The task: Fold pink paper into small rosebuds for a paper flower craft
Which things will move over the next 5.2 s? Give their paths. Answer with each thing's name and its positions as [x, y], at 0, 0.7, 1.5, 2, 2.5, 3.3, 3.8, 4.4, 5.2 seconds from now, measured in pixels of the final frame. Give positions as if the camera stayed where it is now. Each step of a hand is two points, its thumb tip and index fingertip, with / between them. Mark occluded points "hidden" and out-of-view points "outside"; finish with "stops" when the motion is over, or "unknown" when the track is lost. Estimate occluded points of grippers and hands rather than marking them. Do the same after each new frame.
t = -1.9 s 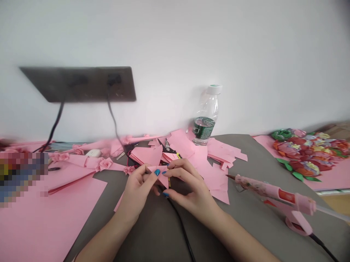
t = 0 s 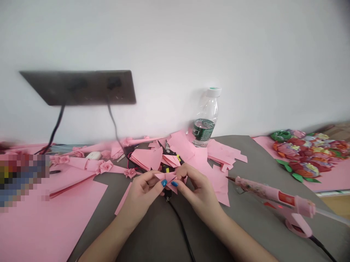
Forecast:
small folded pink paper piece: [167, 179] [167, 179] [166, 181] [166, 187] [165, 186] [163, 186] [163, 185] [165, 183] [166, 183]
left hand: [169, 180]/[172, 179] [168, 179]/[167, 181] [172, 184]/[167, 187] [166, 176]/[162, 189] [166, 177]/[164, 188] [166, 177]/[163, 189] [166, 177]/[163, 190] [172, 183]/[169, 190] [167, 178]/[172, 182]
right hand: [172, 177]/[179, 187] [172, 176]/[176, 183] [170, 179]/[175, 184] [174, 174]/[178, 190] [168, 183]/[172, 186] [166, 182]/[174, 189] [166, 181]/[173, 190] [172, 178]/[175, 189] [168, 182]/[174, 194]

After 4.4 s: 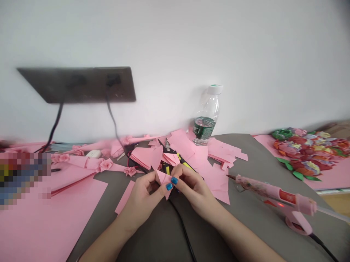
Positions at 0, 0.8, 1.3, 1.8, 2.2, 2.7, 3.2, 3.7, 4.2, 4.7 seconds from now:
left hand: [172, 181]/[169, 188] [167, 177]/[172, 180] [170, 183]/[173, 186] [167, 184]/[177, 179] [170, 183]/[175, 188] [169, 180]/[174, 188] [167, 176]/[172, 177] [168, 179]/[172, 179] [169, 179]/[174, 182] [169, 178]/[173, 185]
right hand: [172, 176]/[175, 187] [168, 180]/[174, 192] [174, 174]/[175, 181] [172, 181]/[178, 184] [173, 178]/[172, 181] [181, 179]/[176, 182] [175, 178]/[170, 184] [174, 177]/[170, 173] [170, 176]/[172, 180] [171, 175]/[173, 181]

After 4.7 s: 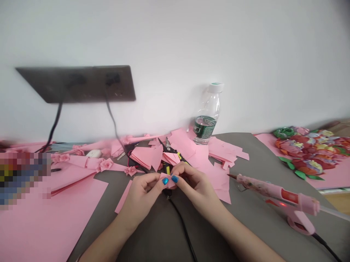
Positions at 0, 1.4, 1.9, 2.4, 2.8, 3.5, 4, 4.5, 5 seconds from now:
left hand: [169, 177]/[173, 184] [169, 176]/[169, 194] [168, 177]/[169, 176] [163, 179]/[166, 176] [160, 177]/[169, 167] [157, 178]/[167, 168] [160, 178]/[165, 178] [167, 177]/[166, 179] [167, 175]/[165, 181]
right hand: [172, 174]/[173, 181] [171, 176]/[172, 178] [172, 173]/[177, 179] [172, 180]/[180, 189] [171, 176]/[176, 180] [169, 177]/[176, 182] [168, 178]/[175, 184] [173, 174]/[175, 181] [171, 176]/[174, 180]

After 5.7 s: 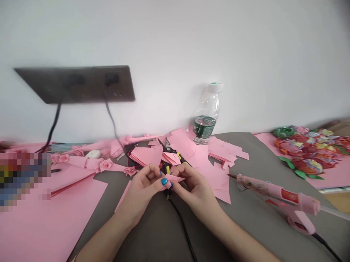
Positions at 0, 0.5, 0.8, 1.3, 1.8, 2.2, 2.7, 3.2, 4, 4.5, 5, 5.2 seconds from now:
left hand: [170, 177]/[160, 178] [168, 177]/[161, 180] [170, 179]/[162, 180] [166, 176]/[159, 179] [169, 174]/[164, 189] [171, 179]/[168, 190] [173, 182]/[174, 194] [167, 175]/[169, 186] [168, 177]/[166, 192] [172, 184]/[173, 189] [171, 181]/[170, 190] [171, 180]/[166, 191]
right hand: [169, 179]/[172, 180] [171, 173]/[172, 176] [171, 174]/[176, 180] [169, 174]/[171, 187] [168, 177]/[170, 188] [169, 176]/[170, 188] [170, 177]/[175, 195] [174, 175]/[172, 176] [174, 176]/[172, 180] [176, 176]/[177, 182] stops

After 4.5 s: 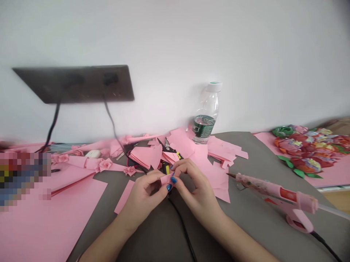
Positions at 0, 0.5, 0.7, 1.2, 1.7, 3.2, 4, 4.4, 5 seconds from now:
small folded pink paper piece: [167, 180] [165, 181] [165, 181] [165, 178] [167, 182] [163, 175] [163, 173] [165, 175] [164, 176]
left hand: [171, 184]/[172, 189] [171, 180]/[169, 189] [170, 180]/[166, 190] [168, 177]/[173, 183] [171, 182]/[176, 188] [163, 173]/[160, 191] [164, 174]/[162, 193] [166, 174]/[167, 187] [169, 178]/[166, 191]
right hand: [175, 175]/[176, 181] [175, 177]/[176, 183] [175, 177]/[175, 182] [171, 176]/[171, 181] [171, 177]/[181, 186] [171, 178]/[168, 181] [170, 179]/[167, 188] [178, 171]/[178, 179] [171, 176]/[177, 181]

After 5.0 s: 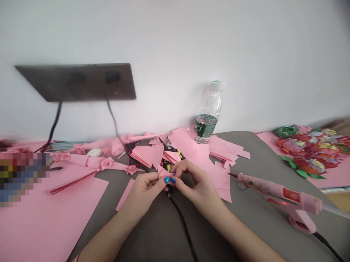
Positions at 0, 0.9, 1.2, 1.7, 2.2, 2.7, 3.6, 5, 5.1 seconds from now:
left hand: [170, 177]/[168, 190] [172, 180]/[166, 190] [170, 178]/[170, 184] [168, 177]/[167, 194] [169, 176]/[167, 195] [167, 174]/[168, 190] [170, 176]/[170, 190] [170, 177]/[179, 179] [171, 176]/[178, 180]
right hand: [172, 175]/[179, 180] [176, 175]/[173, 179] [176, 175]/[171, 177] [175, 175]/[174, 176] [176, 176]/[176, 180] [174, 176]/[170, 180] [173, 176]/[175, 176] [174, 176]/[172, 175] [175, 174]/[172, 174]

